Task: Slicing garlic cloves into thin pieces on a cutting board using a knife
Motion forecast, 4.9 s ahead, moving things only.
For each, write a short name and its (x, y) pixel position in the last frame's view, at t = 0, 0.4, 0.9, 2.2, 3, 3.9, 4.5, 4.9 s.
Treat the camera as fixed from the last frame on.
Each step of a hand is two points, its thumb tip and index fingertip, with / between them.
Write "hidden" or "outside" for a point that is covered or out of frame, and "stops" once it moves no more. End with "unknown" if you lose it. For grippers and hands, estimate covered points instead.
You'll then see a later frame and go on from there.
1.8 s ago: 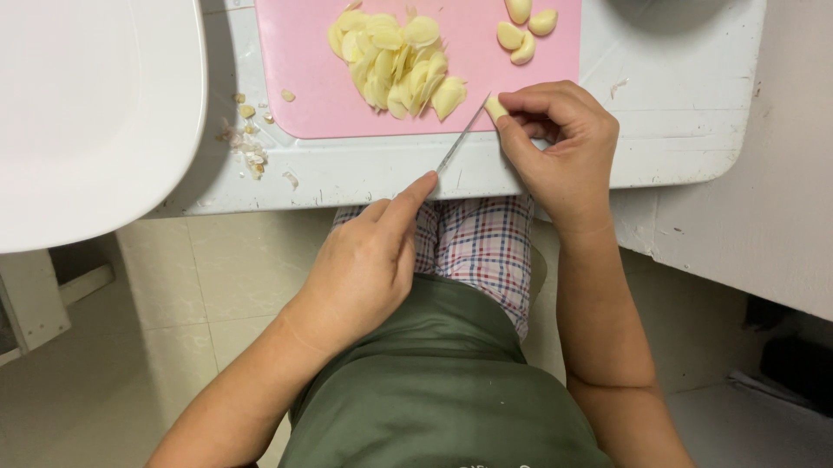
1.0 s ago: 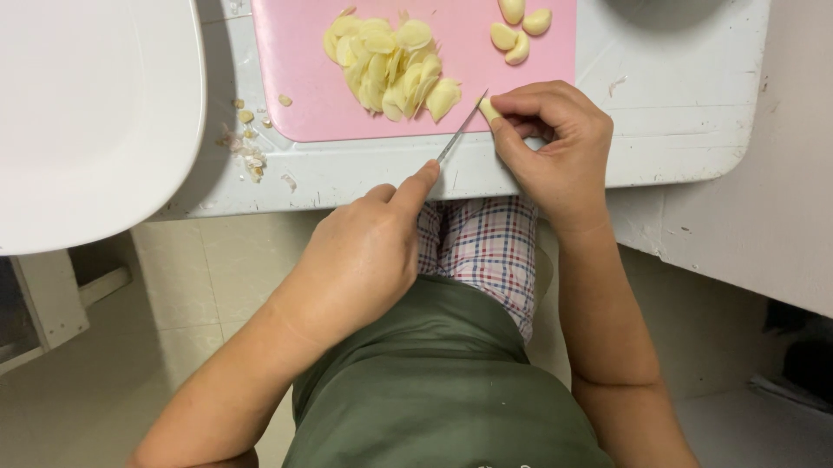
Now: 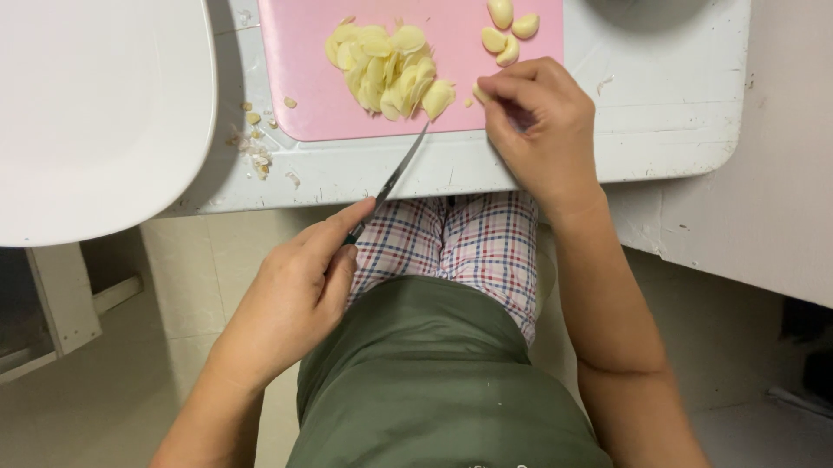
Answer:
small knife with dark handle: (385, 191) (377, 199) (267, 211) (439, 146) (440, 145) (437, 148) (438, 139) (441, 142)
peeled garlic clove: (483, 95) (478, 116) (483, 111) (465, 105) stops
tiny garlic end piece: (469, 101) (469, 101) (289, 152) stops
left hand: (345, 255)/(368, 201) (342, 264)/(366, 207) (252, 300)/(259, 231) (411, 227)/(424, 162) (408, 231)/(428, 162) (408, 234)/(427, 161) (405, 222)/(424, 150) (404, 229)/(424, 158)
right hand: (485, 96)/(478, 84) (476, 119)/(481, 99) (480, 118)/(484, 95) (463, 111)/(469, 98) stops

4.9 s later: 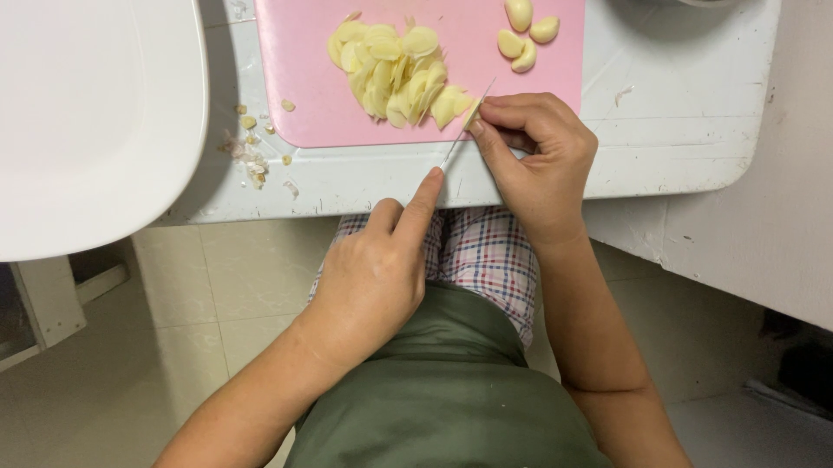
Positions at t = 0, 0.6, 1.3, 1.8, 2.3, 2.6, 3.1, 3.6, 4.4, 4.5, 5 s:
left hand: (408, 244)/(433, 172) (419, 241)/(438, 168) (407, 231)/(431, 159) (413, 234)/(437, 161) (415, 236)/(436, 164) (411, 238)/(435, 165) (420, 227)/(441, 155) (406, 228)/(432, 155) stops

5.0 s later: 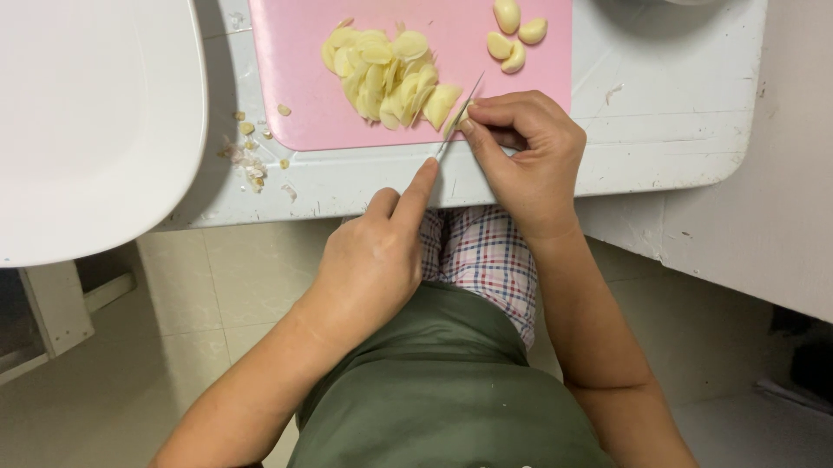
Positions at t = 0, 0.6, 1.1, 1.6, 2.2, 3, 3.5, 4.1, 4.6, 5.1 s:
left hand: (407, 232)/(427, 161) (404, 233)/(426, 161) (407, 230)/(431, 157) (403, 236)/(426, 165) (408, 227)/(428, 154) (398, 241)/(425, 168) (407, 228)/(431, 156) (416, 218)/(436, 144) (403, 228)/(425, 156) (403, 235)/(426, 163)

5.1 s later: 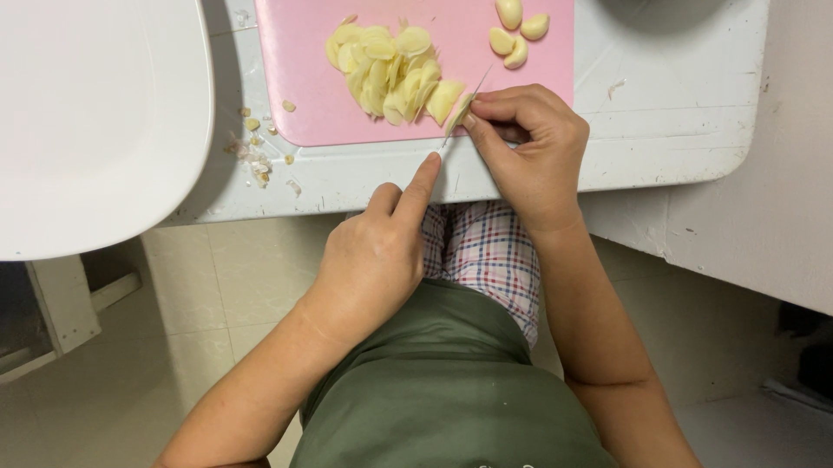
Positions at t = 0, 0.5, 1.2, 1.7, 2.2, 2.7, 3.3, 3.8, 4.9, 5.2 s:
left hand: (407, 230)/(429, 157) (417, 216)/(436, 144) (415, 218)/(435, 144) (411, 225)/(435, 152) (414, 222)/(436, 150) (413, 224)/(434, 152) (412, 226)/(434, 153) (412, 228)/(431, 156) (409, 228)/(432, 156) (407, 238)/(431, 161)

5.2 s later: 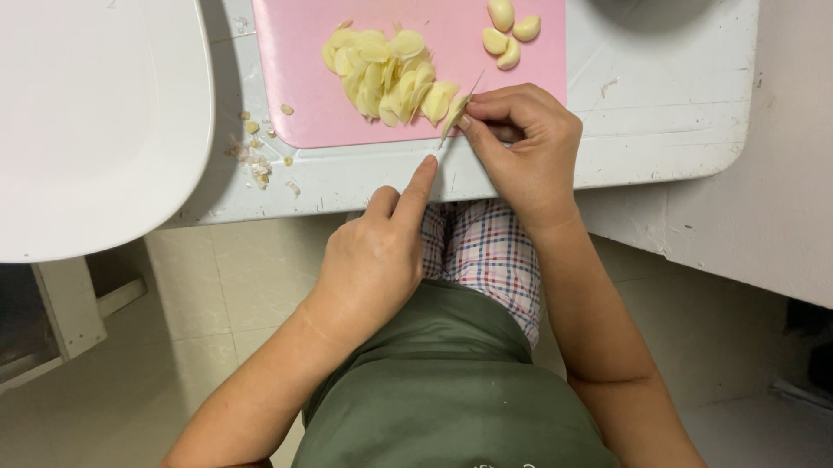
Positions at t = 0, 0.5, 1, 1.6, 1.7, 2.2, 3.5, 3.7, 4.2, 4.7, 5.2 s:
small knife with dark handle: (441, 144) (448, 136) (444, 142) (448, 133) (450, 131) (439, 143) (444, 143) (446, 140) (453, 128) (440, 148) (438, 133)
left hand: (405, 237)/(427, 161) (414, 221)/(433, 150) (410, 229)/(431, 156) (418, 218)/(435, 146) (418, 216)/(435, 145) (403, 222)/(426, 152) (409, 227)/(431, 156) (412, 224)/(432, 153) (424, 208)/(442, 136) (407, 231)/(425, 162) (408, 216)/(428, 143)

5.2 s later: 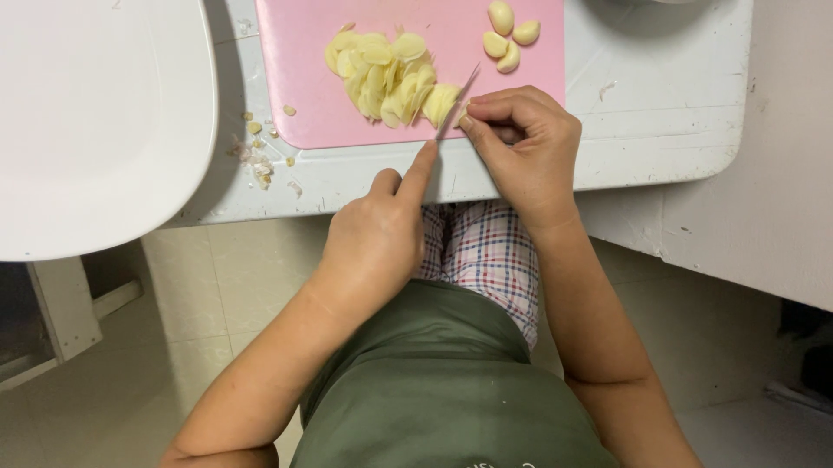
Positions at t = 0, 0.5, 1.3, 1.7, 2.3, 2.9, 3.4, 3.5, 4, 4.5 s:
small knife with dark handle: (439, 134) (444, 143) (448, 139) (446, 141) (445, 141) (432, 134) (425, 139) (422, 144) (414, 153) (401, 144)
peeled garlic clove: (463, 113) (465, 113) (465, 112) (464, 112) (465, 113) (460, 108) (461, 108) (468, 108) outside hidden
peeled garlic clove: (501, 17) (501, 17) (501, 17) (501, 17) (501, 17) (501, 17) (501, 17) (501, 17) (501, 17) outside
left hand: (409, 216)/(429, 144) (408, 229)/(429, 159) (416, 220)/(436, 149) (416, 222)/(434, 152) (418, 223)/(434, 154) (394, 206)/(421, 140) (389, 193)/(413, 139) (384, 195)/(409, 142) (388, 168)/(418, 136) (382, 164)/(402, 121)
right hand: (464, 115)/(470, 115) (460, 114)/(470, 114) (462, 114)/(470, 113) (464, 114)/(471, 114) (465, 114)/(470, 113) (456, 122)/(471, 108) (458, 115)/(464, 100) (467, 114)/(471, 100) outside outside

